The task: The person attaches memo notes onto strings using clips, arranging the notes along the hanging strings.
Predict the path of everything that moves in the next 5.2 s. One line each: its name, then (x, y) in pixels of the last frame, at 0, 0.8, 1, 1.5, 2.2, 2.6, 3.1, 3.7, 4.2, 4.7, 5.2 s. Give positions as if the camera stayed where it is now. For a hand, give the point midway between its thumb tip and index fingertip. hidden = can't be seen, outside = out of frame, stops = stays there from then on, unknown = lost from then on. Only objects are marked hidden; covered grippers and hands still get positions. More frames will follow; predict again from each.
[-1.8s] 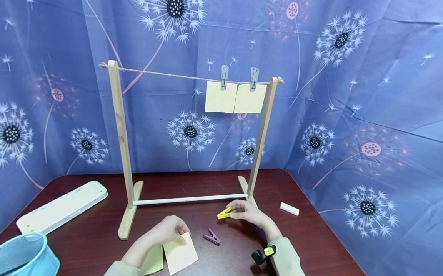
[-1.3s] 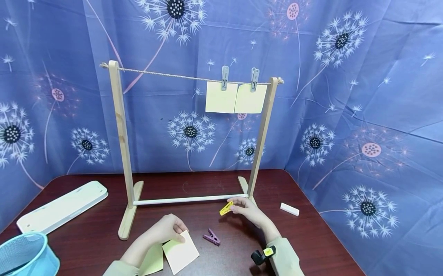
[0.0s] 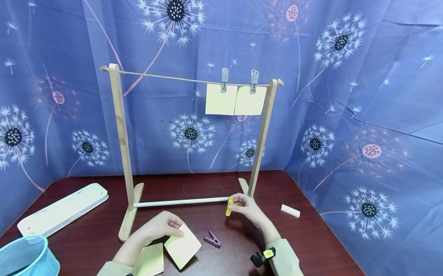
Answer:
yellow clothespin: (229, 207) (222, 185) (220, 173) (212, 142) (210, 105) (207, 81) (200, 67) (196, 67) (192, 70) (194, 75) (192, 80)
yellow memo note: (183, 246) (185, 218) (184, 210) (185, 186) (181, 159) (186, 142) (186, 121) (186, 109) (188, 105) stops
left hand: (186, 232) (184, 208) (183, 199) (184, 176) (178, 148) (183, 131) (179, 111) (180, 98) (182, 93) stops
right hand: (231, 204) (224, 182) (222, 170) (215, 141) (213, 104) (210, 79) (201, 64) (197, 58) (194, 60) (195, 66) (192, 71)

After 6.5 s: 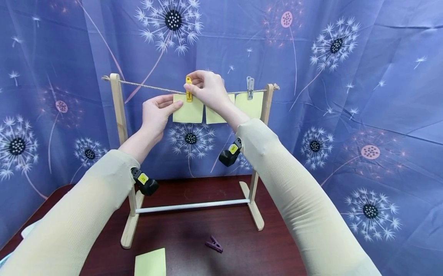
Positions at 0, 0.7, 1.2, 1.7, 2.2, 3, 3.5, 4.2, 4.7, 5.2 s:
left hand: (183, 98) (180, 108) (178, 116) (177, 128) (176, 148) (170, 188) (166, 204) (167, 216) (168, 230) (169, 245)
right hand: (188, 82) (189, 74) (194, 72) (200, 79) (205, 110) (210, 170) (211, 193) (211, 208) (212, 218) (212, 233)

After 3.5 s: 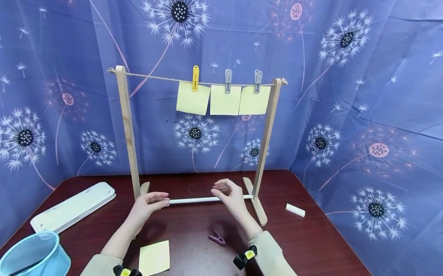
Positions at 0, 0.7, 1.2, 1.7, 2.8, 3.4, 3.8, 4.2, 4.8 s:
purple clothespin: (217, 238) (217, 238) (217, 238) (217, 239) (213, 229) stops
yellow memo note: (154, 258) (154, 258) (154, 258) (154, 258) (157, 255) (160, 248) stops
left hand: (171, 198) (171, 210) (172, 223) (173, 238) (170, 243) (170, 236) (176, 240) (178, 251) (177, 255)
right hand: (215, 187) (215, 203) (215, 213) (216, 228) (215, 228) (213, 227) (213, 228) stops

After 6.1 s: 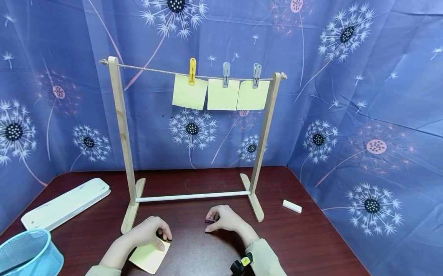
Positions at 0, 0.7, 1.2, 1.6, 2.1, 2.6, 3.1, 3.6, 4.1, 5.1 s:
purple clothespin: (210, 222) (210, 222) (210, 221) (210, 221) (210, 221) (210, 221) (210, 220) (205, 217) (202, 197) (176, 103)
yellow memo note: (150, 255) (150, 259) (146, 259) (147, 258) (147, 257) (147, 257) (147, 257) (150, 244) (155, 212) (157, 145)
left hand: (170, 246) (166, 246) (166, 246) (167, 246) (167, 245) (167, 245) (166, 246) (164, 230) (163, 196) (153, 131)
right hand: (209, 226) (209, 226) (209, 226) (209, 226) (209, 225) (209, 225) (209, 222) (205, 218) (200, 195) (175, 105)

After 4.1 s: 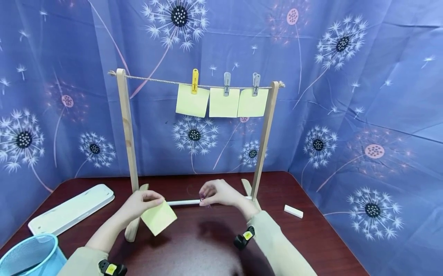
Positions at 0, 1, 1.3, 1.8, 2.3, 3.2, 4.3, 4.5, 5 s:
purple clothespin: (204, 202) (179, 111) (172, 89) (160, 64) (156, 65) (156, 75) (155, 78) stops
yellow memo note: (159, 217) (161, 151) (160, 134) (156, 113) (154, 100) stops
left hand: (166, 201) (158, 138) (155, 120) (148, 98) (142, 86) stops
right hand: (202, 200) (178, 113) (172, 88) (159, 60) (156, 57) (156, 67) (153, 71) (154, 70) (163, 68)

